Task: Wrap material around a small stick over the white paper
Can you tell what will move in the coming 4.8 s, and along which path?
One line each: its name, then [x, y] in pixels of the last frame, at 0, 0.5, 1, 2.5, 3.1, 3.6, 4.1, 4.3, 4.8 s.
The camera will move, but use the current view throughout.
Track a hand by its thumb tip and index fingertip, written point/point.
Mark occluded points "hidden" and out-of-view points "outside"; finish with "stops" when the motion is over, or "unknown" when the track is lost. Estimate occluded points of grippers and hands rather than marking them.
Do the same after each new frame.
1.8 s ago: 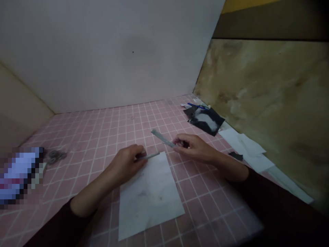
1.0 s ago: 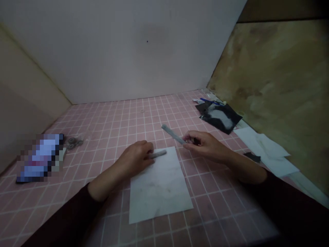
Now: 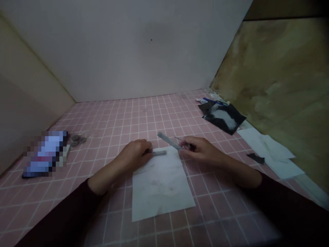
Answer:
tightly rolled gray tube: [170, 141] [170, 140] [168, 142] [164, 128] stops
rolled gray sheet with dark inside: [157, 154] [159, 141] [162, 152] [165, 154] [166, 160] [172, 163] stops
thin red-handled tool: [184, 141] [184, 141] [184, 142] [194, 145] stops
left hand: [150, 152]/[149, 154] [154, 142]/[152, 145] [160, 143]/[158, 138] [166, 154]/[165, 151] [167, 159]/[163, 158] [171, 163]/[167, 164] [168, 161]/[161, 162] [172, 163]/[164, 162] [173, 168]/[167, 166]
right hand: [183, 152]/[181, 150] [181, 151]/[180, 150] [180, 153]/[180, 153] [171, 160]/[169, 161] [170, 167]/[172, 171] [168, 169]/[172, 164] [173, 162]/[172, 163] [173, 163]/[169, 161] [171, 163]/[172, 163]

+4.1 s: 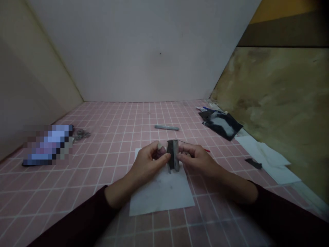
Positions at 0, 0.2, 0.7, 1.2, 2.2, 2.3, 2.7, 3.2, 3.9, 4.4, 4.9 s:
left hand: [171, 156]/[163, 157] [174, 158]/[166, 157] [175, 163]/[169, 162] [174, 164]/[169, 163] [164, 152]/[163, 151] [163, 151]/[164, 150] [165, 153]/[158, 155] [168, 158]/[163, 158] [168, 154]/[166, 160] [172, 158]/[166, 152] [176, 162]/[168, 153]

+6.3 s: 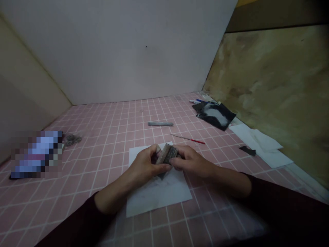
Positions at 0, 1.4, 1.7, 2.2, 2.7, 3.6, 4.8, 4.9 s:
rolled gray sheet with dark inside: [166, 158] [164, 143] [163, 145] [163, 145] [165, 143] [165, 152] stops
left hand: [170, 167]/[164, 159] [161, 152]/[157, 143] [174, 162]/[169, 158] [175, 166]/[173, 165] [151, 146]/[148, 146] [152, 149]/[152, 145] [155, 155]/[154, 152] [155, 154]/[154, 152]
right hand: [171, 163]/[168, 163] [173, 143]/[172, 144] [172, 147]/[169, 144] [171, 148]/[163, 144] [169, 149]/[166, 142] [171, 157]/[164, 152] [170, 157]/[168, 148] [171, 156]/[168, 148]

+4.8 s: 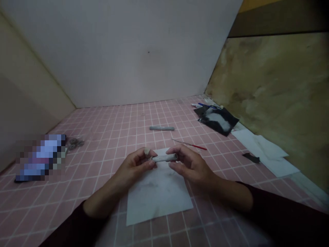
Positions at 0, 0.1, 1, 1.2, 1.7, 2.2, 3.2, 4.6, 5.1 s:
rolled gray sheet with dark inside: [165, 158] [165, 158] [166, 150] [165, 152] [162, 162] [165, 162] [164, 163] [166, 168] [165, 172]
left hand: [156, 162]/[156, 158] [156, 162]/[155, 159] [158, 176]/[156, 171] [152, 163]/[151, 163] [157, 166]/[156, 166] [160, 167]/[158, 165] [162, 171]/[157, 168] [162, 171]/[159, 166] [163, 172]/[161, 167]
right hand: [171, 165]/[169, 156] [172, 165]/[169, 156] [178, 149]/[174, 145] [177, 149]/[173, 146] [171, 165]/[166, 157] [169, 163]/[167, 160] [169, 163]/[167, 155] [169, 164]/[177, 174] [169, 164]/[173, 171]

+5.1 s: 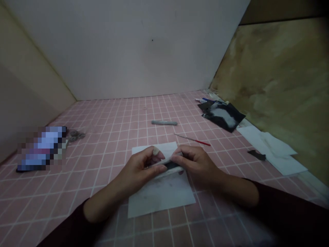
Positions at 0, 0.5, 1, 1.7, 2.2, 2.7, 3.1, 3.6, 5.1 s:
rolled gray sheet with dark inside: [168, 166] [166, 166] [166, 166] [166, 166] [167, 162] [168, 158] [165, 157] [164, 158] [166, 169]
left hand: [166, 166]/[163, 162] [162, 161]/[160, 164] [161, 161]/[157, 167] [155, 164]/[159, 162] [160, 160]/[165, 156] [157, 157]/[163, 155] [154, 159]/[164, 156] [154, 150]/[159, 150] [167, 166]/[164, 177]
right hand: [172, 158]/[175, 165] [172, 161]/[171, 162] [171, 166]/[170, 163] [174, 166]/[168, 160] [177, 157]/[171, 156] [184, 151]/[173, 150] [175, 152]/[171, 147] [175, 154]/[171, 151] [171, 165]/[171, 158]

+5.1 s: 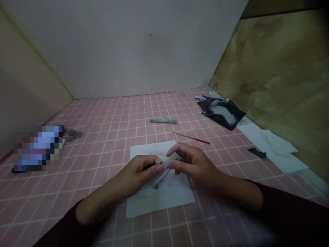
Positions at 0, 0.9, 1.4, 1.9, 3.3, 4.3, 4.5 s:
rolled gray sheet with dark inside: [164, 169] [166, 163] [166, 163] [167, 160] [168, 159] stops
left hand: [165, 166]/[162, 177] [162, 165]/[156, 173] [163, 165]/[155, 173] [163, 166]/[156, 172] [161, 166]/[157, 170] [159, 163]/[154, 167] [160, 164]/[154, 167]
right hand: [169, 164]/[170, 157] [173, 165]/[168, 157] [172, 163]/[169, 160] [173, 161]/[169, 151] [171, 165]/[179, 157] [175, 167]/[171, 155] [175, 163]/[174, 147]

